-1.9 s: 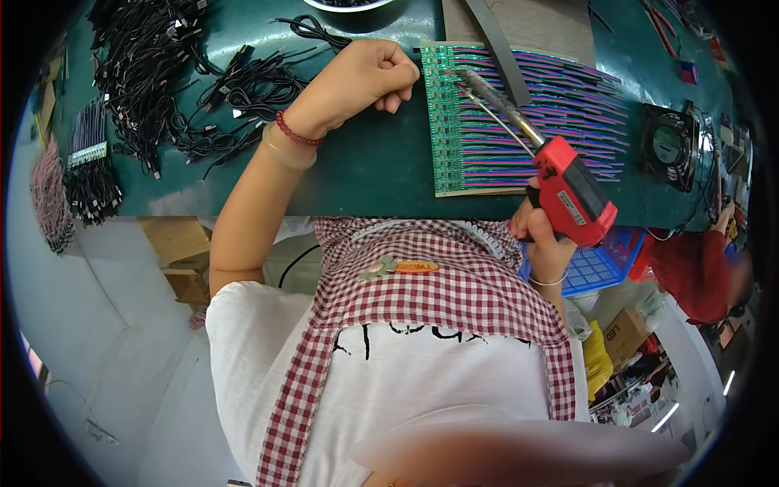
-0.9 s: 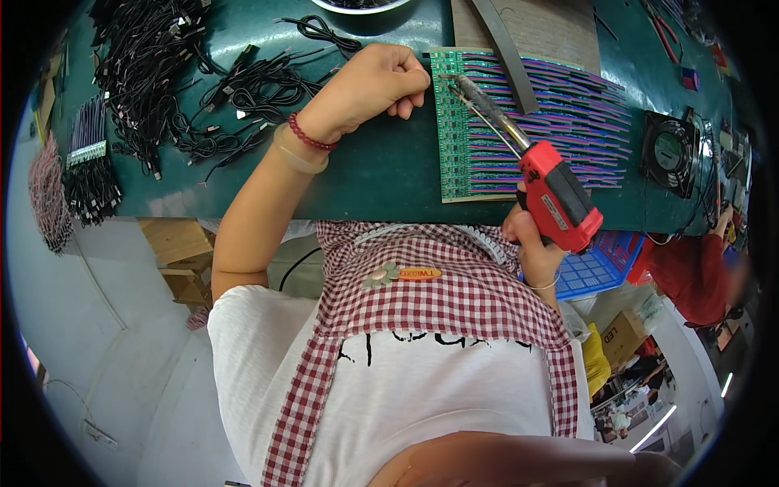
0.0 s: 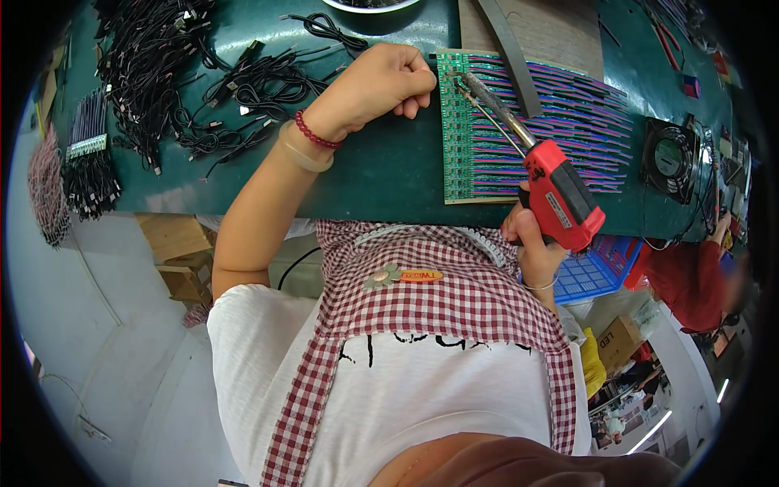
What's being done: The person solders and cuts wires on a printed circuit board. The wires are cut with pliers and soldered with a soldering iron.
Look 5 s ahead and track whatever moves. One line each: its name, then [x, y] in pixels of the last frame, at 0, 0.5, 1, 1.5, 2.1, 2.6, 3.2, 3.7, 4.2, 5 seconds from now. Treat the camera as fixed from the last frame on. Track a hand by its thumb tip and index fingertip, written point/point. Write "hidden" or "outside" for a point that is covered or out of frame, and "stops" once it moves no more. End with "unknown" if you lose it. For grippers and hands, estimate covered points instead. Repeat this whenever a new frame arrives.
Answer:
red soldering gun: [557, 187] [553, 192] [556, 196] [552, 199] [559, 196] [573, 190] [578, 189] [598, 187] [616, 182] [569, 150]
left hand: [435, 82]/[425, 89] [435, 80]/[425, 87] [434, 82]/[425, 89] [433, 80]/[426, 88] [435, 79]/[427, 87] [431, 83]/[422, 90] [419, 77]/[409, 86] outside outside [469, 180]/[482, 180]
right hand: [518, 211]/[525, 183] [514, 213]/[514, 214] [517, 215]/[526, 187] [512, 219]/[522, 190] [515, 216]/[523, 195] [532, 210]/[537, 183] [551, 209]/[553, 185] [572, 208]/[566, 197] [588, 206]/[586, 181] [519, 199]/[523, 151]

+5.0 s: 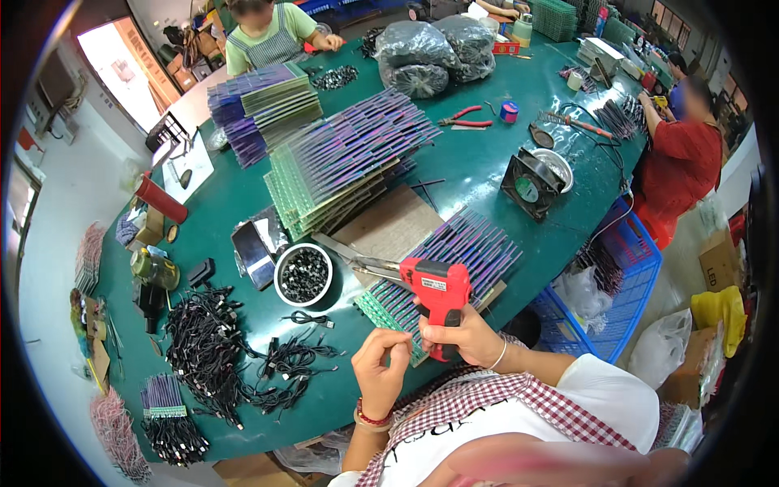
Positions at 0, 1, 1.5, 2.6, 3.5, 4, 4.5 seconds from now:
red soldering gun: [433, 284] [440, 313] [483, 285] [474, 303] [472, 304] [477, 298] [488, 279]
left hand: [402, 343]/[406, 338] [420, 366]/[416, 364] [368, 313]/[370, 320] [369, 312]/[368, 320] [371, 311]/[369, 320] [371, 311]/[369, 319] [307, 265]/[302, 264]
right hand: [425, 331]/[417, 307] [440, 358]/[433, 353] [476, 317]/[468, 301] [466, 334]/[460, 320] [464, 334]/[457, 318] [470, 327]/[461, 311] [482, 306]/[469, 294]

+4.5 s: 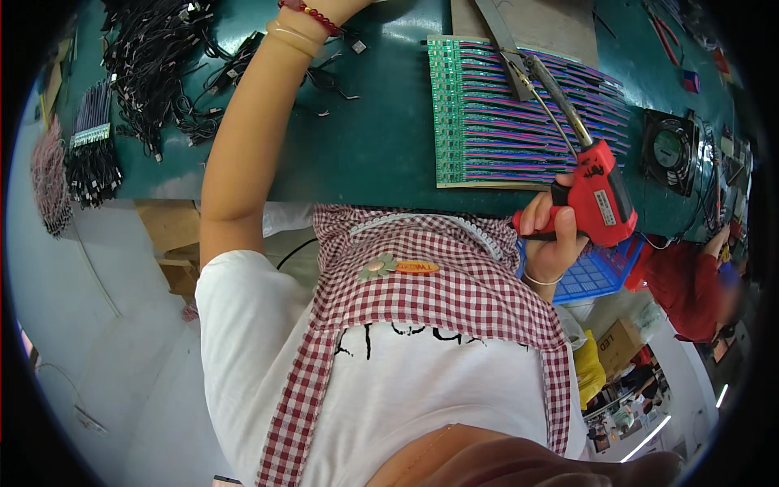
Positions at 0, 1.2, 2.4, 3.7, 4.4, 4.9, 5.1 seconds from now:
red soldering gun: [600, 189] [619, 173] [565, 153] [549, 193] [549, 194] [566, 206] [568, 202]
left hand: outside outside [433, 132]/[433, 134] [428, 87]/[419, 95] stops
right hand: [570, 206]/[562, 172] [593, 193]/[580, 156] [517, 189]/[523, 145] [517, 216]/[517, 183] [512, 216]/[515, 189] [531, 225]/[531, 189] [536, 224]/[534, 186]

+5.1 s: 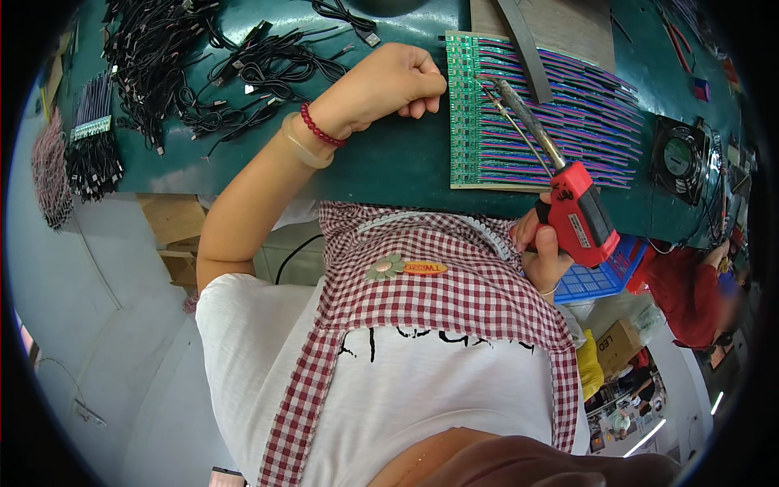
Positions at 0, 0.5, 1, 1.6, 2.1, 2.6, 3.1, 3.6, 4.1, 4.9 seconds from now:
red soldering gun: [579, 208] [612, 217] [626, 212] [636, 202] [615, 162] [550, 157] [592, 194] [566, 207] stops
left hand: [444, 85]/[435, 93] outside outside [468, 1]/outside [525, 213]/[549, 200] [472, 196]/[481, 190] [440, 97]/[430, 102] [444, 96]/[433, 102] stops
right hand: [548, 229]/[546, 190] [583, 232]/[577, 189] [600, 228]/[592, 183] [603, 221]/[598, 176] [541, 191]/[572, 145] [495, 200]/[499, 182] [549, 213]/[560, 177] [525, 228]/[537, 193] stops

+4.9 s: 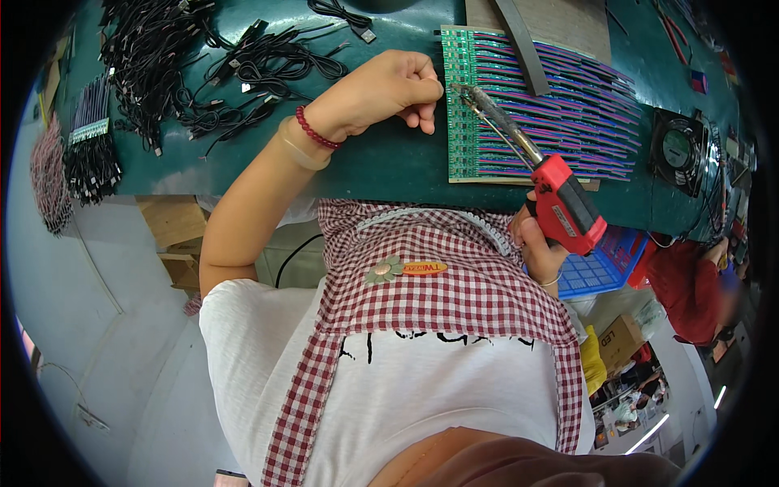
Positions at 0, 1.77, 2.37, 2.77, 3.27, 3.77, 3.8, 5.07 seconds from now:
red soldering gun: [564, 200] [572, 206] [560, 199] [571, 201] [640, 230] [696, 305] [696, 292] [699, 239]
left hand: [443, 89]/[431, 97] [442, 88]/[427, 94] [443, 89]/[428, 93] [442, 89]/[426, 94] [440, 88]/[425, 93] [417, 87]/[408, 91] [416, 87]/[407, 91] outside
right hand: [523, 219]/[534, 190] [530, 222]/[541, 191] [519, 219]/[530, 191] [526, 220]/[537, 186] [596, 238]/[600, 201] [688, 273]/[694, 264] [689, 266]/[695, 259] [689, 227]/[679, 224]

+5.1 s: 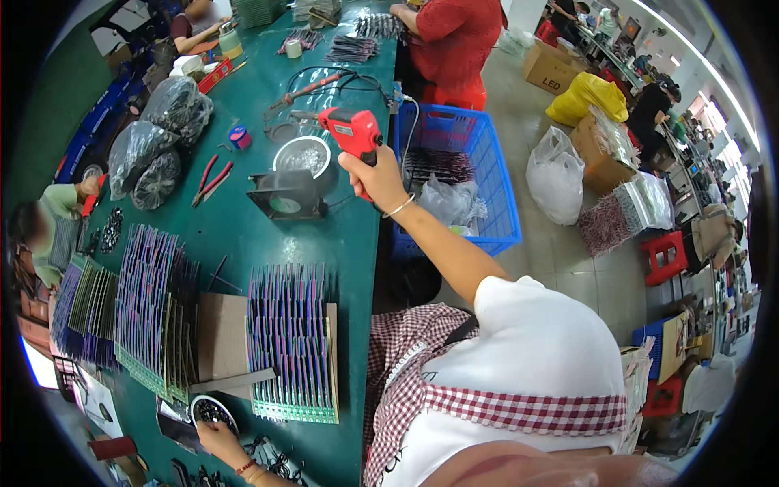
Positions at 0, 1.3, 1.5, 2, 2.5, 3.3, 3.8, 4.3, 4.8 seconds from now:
red soldering gun: [352, 129] [292, 416] [294, 407] [336, 327] [349, 336] [360, 335] stops
left hand: [211, 424]/[211, 427] [326, 426]/[329, 427] [322, 432]/[325, 435] [303, 414]/[310, 416] [298, 410]/[305, 416] stops
right hand: [344, 156]/[351, 162] [324, 424]/[293, 409] [324, 422]/[298, 403] [357, 356]/[344, 342] [370, 363]/[354, 352] [383, 363]/[373, 358] [383, 365]/[374, 360] [386, 362]/[379, 360] [381, 364]/[359, 351]

